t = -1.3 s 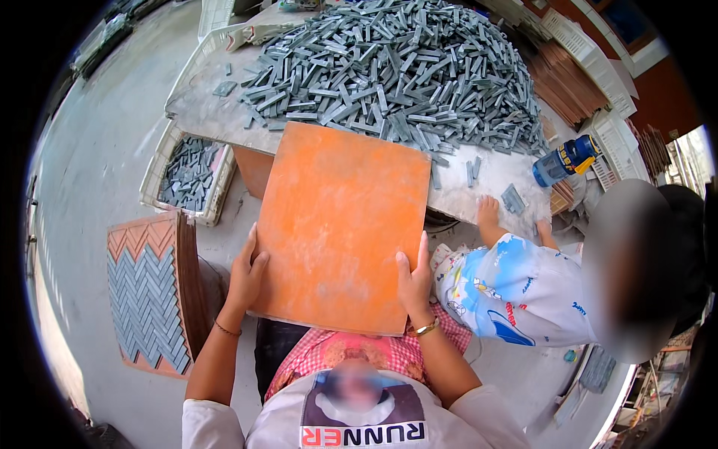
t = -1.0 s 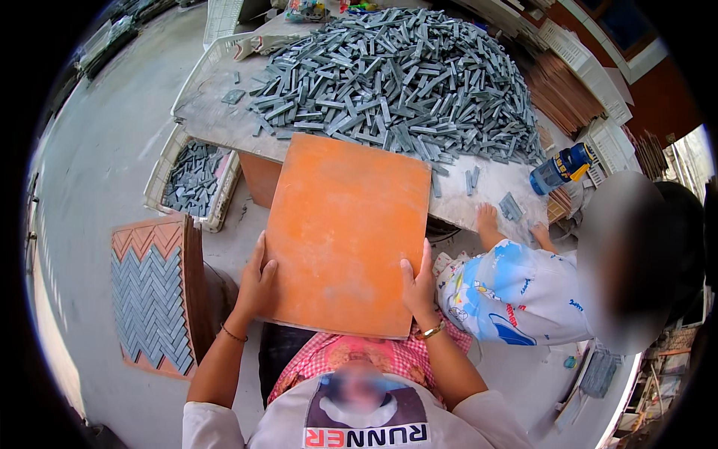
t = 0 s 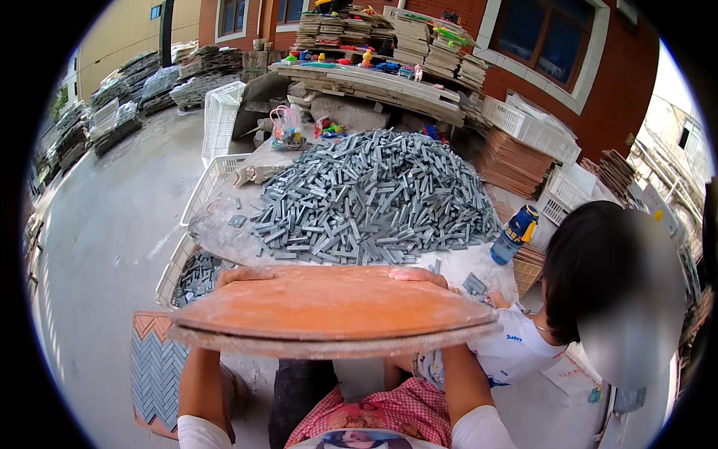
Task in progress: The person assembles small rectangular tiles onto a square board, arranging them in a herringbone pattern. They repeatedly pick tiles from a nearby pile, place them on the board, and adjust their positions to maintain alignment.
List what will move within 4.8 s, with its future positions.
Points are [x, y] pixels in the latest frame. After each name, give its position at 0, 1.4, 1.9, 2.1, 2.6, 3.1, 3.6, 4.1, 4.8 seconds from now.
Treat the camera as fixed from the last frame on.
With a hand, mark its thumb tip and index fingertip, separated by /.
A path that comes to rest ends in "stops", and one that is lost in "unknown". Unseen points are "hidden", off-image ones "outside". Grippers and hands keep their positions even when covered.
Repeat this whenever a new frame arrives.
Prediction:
empty orange herringbone mold board: [334, 303] [338, 327] [331, 259] [345, 197] [345, 193] stops
left hand: [259, 292]/[264, 280] [299, 401]/[273, 370] [228, 266]/[204, 208] [283, 217]/[266, 197] [304, 213]/[297, 204] [325, 314]/[319, 281] [325, 315]/[319, 282] [326, 314]/[319, 283] [307, 353]/[294, 321]
right hand: [405, 294]/[397, 277] [389, 389]/[406, 361] [402, 297]/[447, 259] [387, 242]/[420, 222] [390, 218]/[394, 207] [349, 287]/[361, 257] [393, 295]/[395, 283] [390, 294]/[395, 281] [422, 294]/[423, 290]

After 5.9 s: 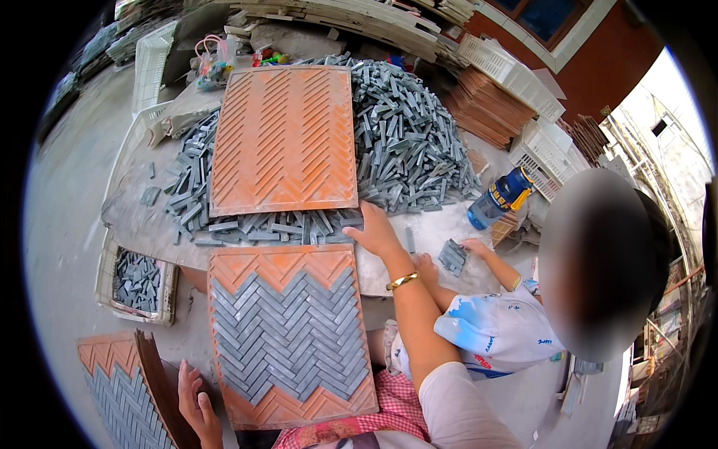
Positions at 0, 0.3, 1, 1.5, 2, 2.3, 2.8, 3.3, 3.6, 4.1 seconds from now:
handful of gray tiles: [373, 222] [361, 214] [336, 271] [298, 392] [262, 414] [269, 416] [275, 419] [294, 418] [307, 415] [304, 419]
gray rectangular tile: hidden hidden hidden [316, 393] [367, 388] [367, 385] [360, 389] [358, 390] hidden hidden
left hand: [198, 390]/[184, 365] [209, 389]/[192, 366] [295, 344]/[307, 325] [282, 383]/[297, 377] [254, 406]/[265, 400] [264, 411]/[274, 405] [273, 415]/[281, 409] [302, 417]/[302, 406] [318, 416]/[317, 406] [318, 418]/[321, 412]
right hand: [349, 229]/[360, 208] [352, 233]/[362, 215] [335, 288]/[338, 268] [316, 397]/[308, 367] [362, 393]/[366, 380] [372, 394]/[372, 391] [376, 385]/[371, 384] [369, 384]/[371, 377] [327, 421]/[329, 408] [381, 389]/[379, 385]

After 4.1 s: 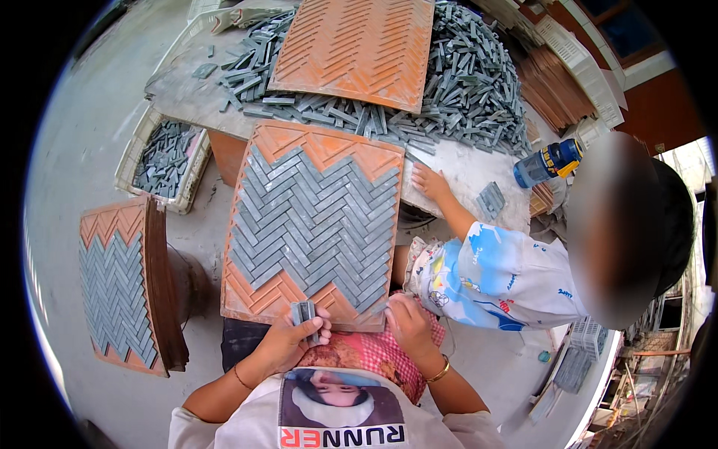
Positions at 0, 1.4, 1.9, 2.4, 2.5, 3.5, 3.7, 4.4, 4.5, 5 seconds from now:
handful of gray tiles: [304, 318] [302, 317] [288, 309] [283, 307] [283, 307] [288, 327] [258, 312] [250, 310] [250, 309] [296, 306]
gray rectangular tile: hidden [327, 323] [351, 313] [345, 299] [343, 301] hidden hidden hidden hidden hidden
gray rectangular tile: hidden hidden hidden hidden hidden [320, 322] [329, 297] [332, 294] [331, 292] hidden
left hand: [320, 319]/[324, 315] [323, 324]/[323, 317] [303, 311]/[313, 302] [299, 311]/[310, 300] [297, 311]/[309, 300] [306, 332]/[328, 317] [277, 316]/[290, 301] [270, 312]/[282, 297] [270, 309]/[285, 295] [266, 290]/[312, 284]
right hand: [390, 310]/[390, 304] [353, 324]/[354, 300] [355, 297]/[360, 297] [335, 305]/[346, 294] [337, 307]/[345, 294] [331, 308]/[329, 297] [349, 299]/[349, 293] [336, 297]/[331, 288] [332, 298]/[329, 287] [298, 324]/[301, 308]

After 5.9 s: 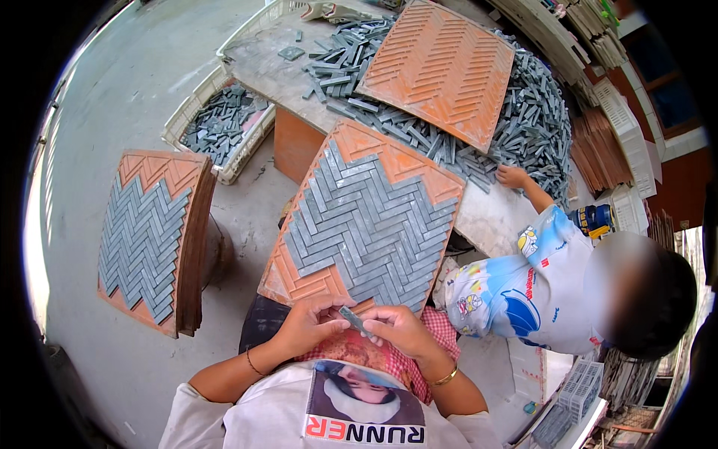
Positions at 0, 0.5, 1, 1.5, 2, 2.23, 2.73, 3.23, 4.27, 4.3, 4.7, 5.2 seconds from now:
handful of gray tiles: [355, 321] [352, 328] [354, 310] [357, 304] hidden hidden hidden hidden hidden hidden hidden hidden
gray rectangular tile: hidden hidden hidden hidden hidden hidden [342, 288] [347, 290] [355, 280] [354, 281] hidden hidden
gray rectangular tile: hidden hidden hidden hidden hidden hidden [324, 289] [277, 280] [291, 285] [292, 286] [314, 288] [350, 294]
left hand: [346, 324]/[353, 304] [336, 301]/[345, 295] [331, 314]/[333, 302] [333, 325]/[339, 316] [337, 323]/[342, 315] [343, 317]/[350, 305] [321, 284]/[333, 283] [274, 271]/[288, 274] [291, 280]/[304, 280] [291, 281]/[305, 281] [312, 289]/[325, 287] [304, 289]/[314, 282]
right hand: [365, 325]/[359, 326] [363, 337]/[359, 331] [371, 314]/[367, 304] [387, 272]/[388, 265] [440, 159]/[451, 160] [437, 176]/[445, 175] [355, 293]/[348, 290] [349, 302]/[354, 289] [347, 277]/[358, 275] [347, 276]/[358, 274] [323, 304]/[328, 284] [351, 307]/[355, 291]

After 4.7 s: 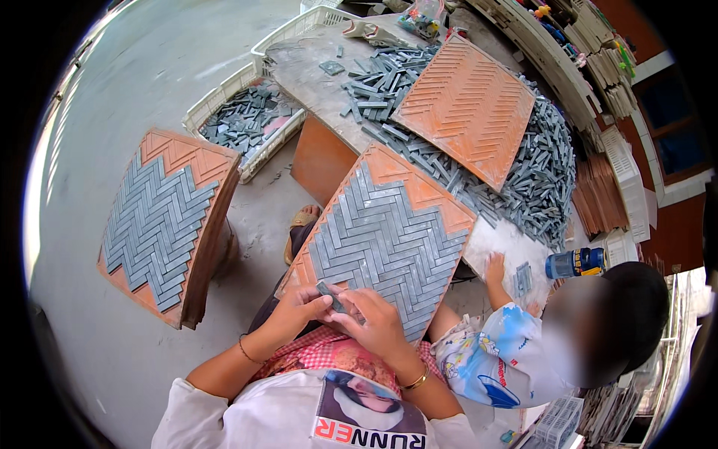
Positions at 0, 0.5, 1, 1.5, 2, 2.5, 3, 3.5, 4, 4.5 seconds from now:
gray rectangular tile: [331, 297] [360, 307] [351, 304] [359, 305] hidden hidden hidden hidden hidden hidden
gray rectangular tile: hidden hidden hidden hidden hidden hidden hidden [429, 193] [351, 278] [335, 288]
left hand: [329, 298]/[339, 298] [320, 297]/[328, 292] [328, 309]/[334, 304] [339, 317]/[350, 298] [336, 332]/[353, 305] [332, 323]/[345, 302] [308, 285]/[316, 273] [319, 282]/[329, 275] [294, 278]/[302, 282] [277, 275]/[289, 271]
right hand: [339, 314]/[346, 295] [360, 319]/[365, 306] [355, 315]/[358, 301] [362, 308]/[367, 298] [459, 191]/[461, 193] [452, 185]/[456, 193] [450, 181]/[456, 188] [429, 192]/[430, 196] [352, 277]/[344, 280] [344, 300]/[337, 289]

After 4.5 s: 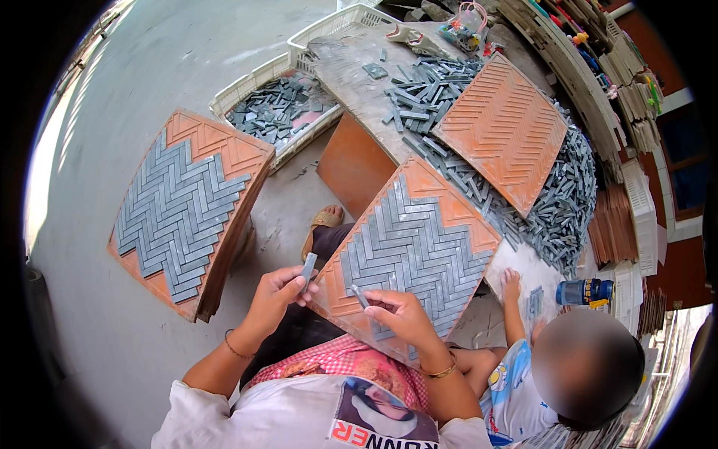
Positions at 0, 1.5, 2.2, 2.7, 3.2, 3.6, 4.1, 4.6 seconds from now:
gray rectangular tile: [360, 296] [344, 310] [347, 304] [349, 303] hidden hidden hidden hidden
gray rectangular tile: [307, 272] [315, 298] [336, 307] [341, 311] [346, 306] [346, 306] [346, 306] hidden
gray rectangular tile: hidden hidden hidden hidden hidden hidden [459, 173] [376, 262]
left hand: [303, 278]/[314, 275] [318, 310]/[321, 297] [328, 321]/[332, 309] [328, 319]/[334, 309] [319, 320]/[327, 312] [325, 319]/[328, 313] [316, 304]/[319, 299] [360, 276]/[358, 270]
right hand: [369, 309]/[362, 298] [361, 318]/[358, 306] [361, 314]/[361, 306] [358, 319]/[360, 309] [369, 290]/[374, 284] [468, 195]/[475, 189] [455, 177]/[460, 172] [377, 262]/[365, 251]

